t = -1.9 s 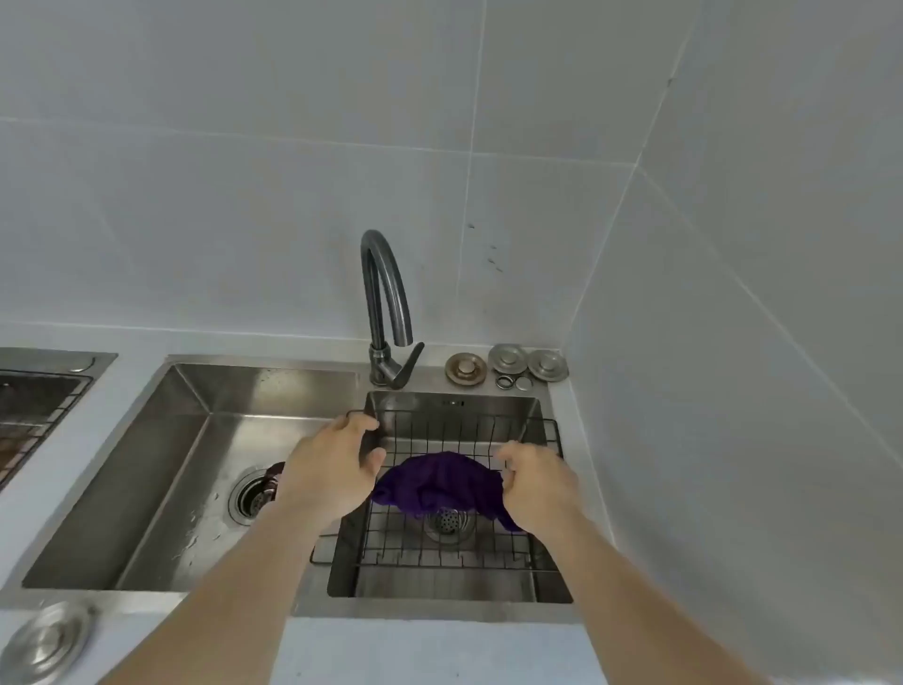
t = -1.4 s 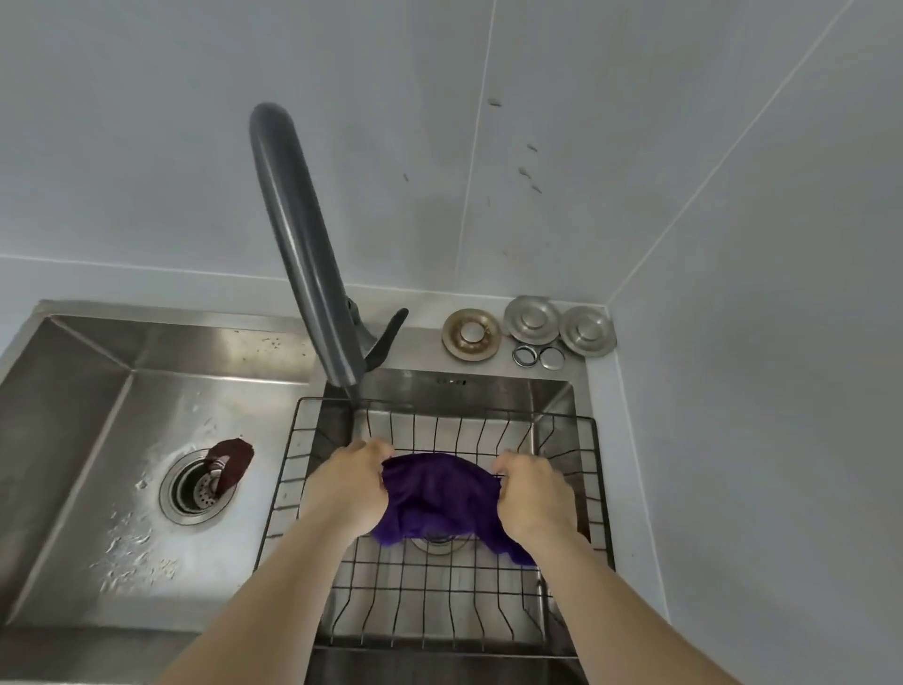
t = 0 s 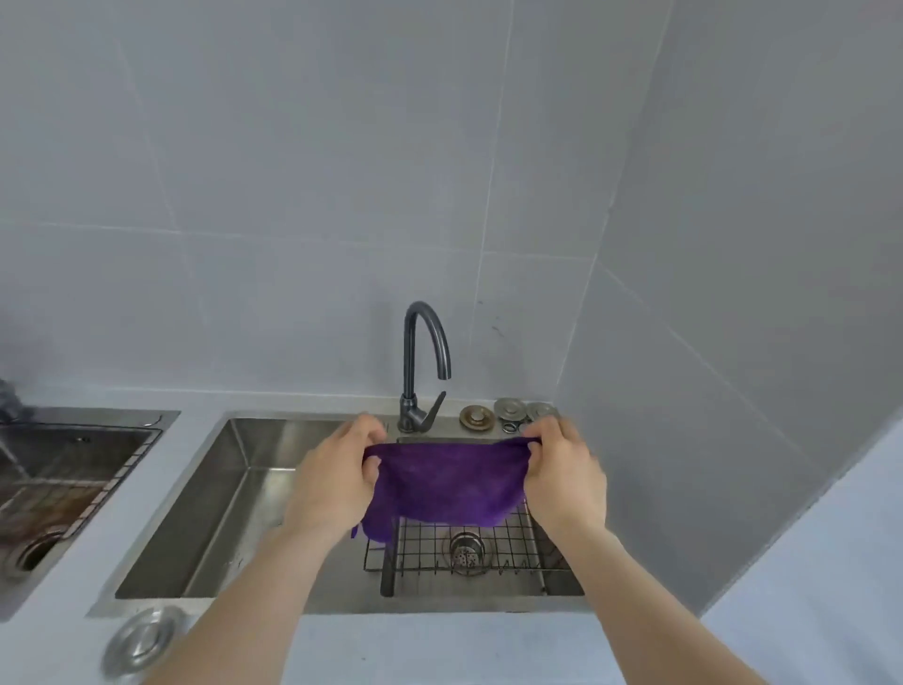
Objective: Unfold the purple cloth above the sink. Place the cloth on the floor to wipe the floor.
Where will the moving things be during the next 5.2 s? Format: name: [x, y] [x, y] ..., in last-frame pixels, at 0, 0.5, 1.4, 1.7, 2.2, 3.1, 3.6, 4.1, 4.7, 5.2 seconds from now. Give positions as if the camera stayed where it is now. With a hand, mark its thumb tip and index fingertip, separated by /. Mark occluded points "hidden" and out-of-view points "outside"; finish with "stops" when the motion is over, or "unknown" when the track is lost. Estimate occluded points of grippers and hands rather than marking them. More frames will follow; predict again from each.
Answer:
purple cloth: [447, 482] [417, 673] outside outside outside outside outside outside outside outside
left hand: [368, 455]/[381, 439] [243, 541]/[288, 531] outside outside outside outside outside outside outside outside
right hand: [542, 446]/[529, 435] [619, 525]/[590, 508] outside outside outside outside outside outside outside outside

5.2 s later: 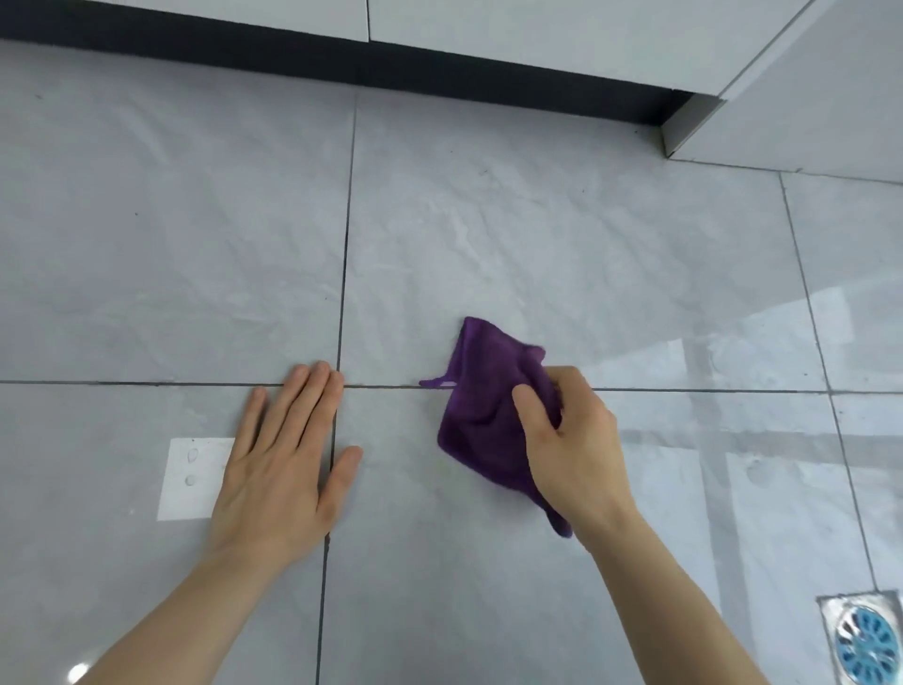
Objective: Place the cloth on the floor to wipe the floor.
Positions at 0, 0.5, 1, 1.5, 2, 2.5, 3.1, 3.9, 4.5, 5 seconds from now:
purple cloth: [497, 412] [475, 456] [503, 399] [535, 371] [416, 386] [450, 492] [457, 506] [465, 462] [468, 353] [518, 377]
right hand: [527, 384]/[525, 392] [423, 478]/[452, 408] [521, 405]/[493, 367] [531, 334]/[549, 297] [385, 381]/[394, 324] [412, 489]/[416, 424] [453, 523]/[436, 502] [409, 490]/[436, 407] [434, 351]/[448, 309] [503, 353]/[513, 319]

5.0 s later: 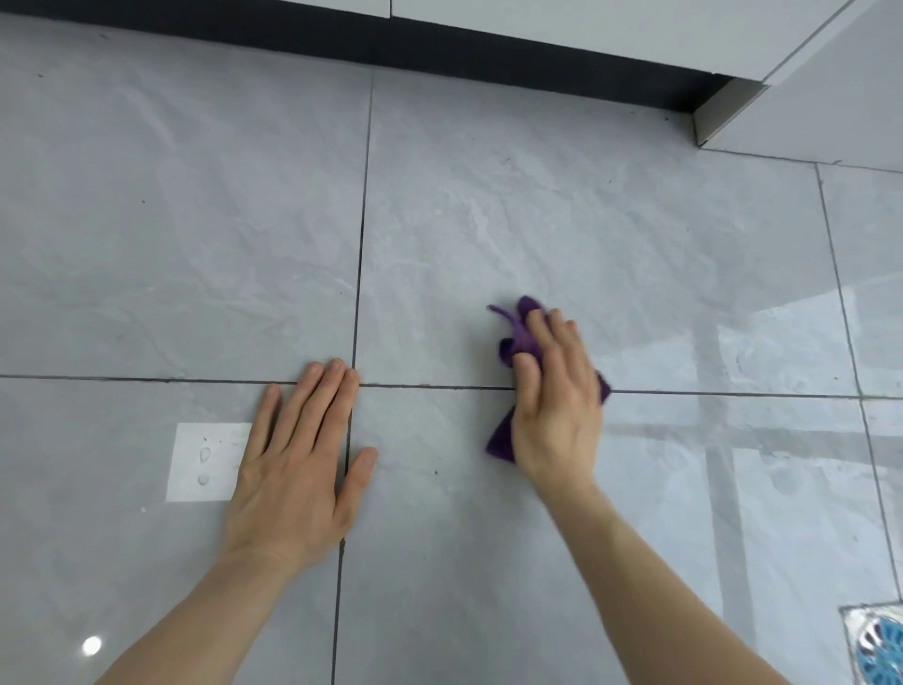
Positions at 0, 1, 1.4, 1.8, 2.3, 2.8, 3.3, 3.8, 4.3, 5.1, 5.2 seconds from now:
purple cloth: [542, 379] [522, 359] [477, 493] [445, 489] [211, 481] [176, 384] [461, 365] [495, 474] [517, 511] [546, 513] [576, 490]
left hand: [363, 443]/[342, 372] [367, 443]/[345, 372] [371, 442]/[347, 371] [298, 476]/[276, 404] [96, 529]/[63, 471] [118, 519]/[51, 467] [124, 520]/[51, 468] [394, 458]/[378, 392] [497, 554]/[509, 462] [505, 526]/[518, 481] [526, 500]/[539, 451]
right hand: [527, 353]/[538, 317] [497, 352]/[514, 311] [440, 509]/[446, 450] [436, 497]/[421, 455] [169, 531]/[147, 480] [131, 404]/[120, 355] [435, 365]/[443, 323] [462, 496]/[486, 416] [511, 547]/[526, 468] [587, 538]/[584, 494] [616, 517]/[618, 470]

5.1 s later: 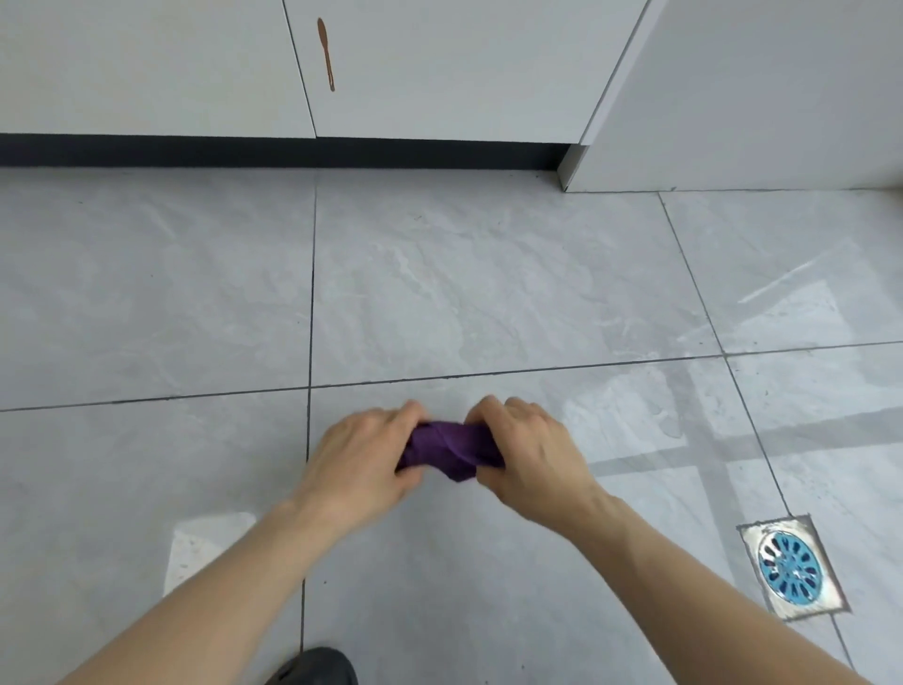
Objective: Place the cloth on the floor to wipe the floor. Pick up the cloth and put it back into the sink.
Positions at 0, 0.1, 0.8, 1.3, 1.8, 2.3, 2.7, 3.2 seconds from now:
purple cloth: [450, 448] [456, 415] hidden hidden hidden hidden hidden hidden
left hand: [419, 461]/[425, 426] [421, 427]/[422, 387] unknown
right hand: [484, 465]/[477, 431] [490, 433]/[486, 398] unknown

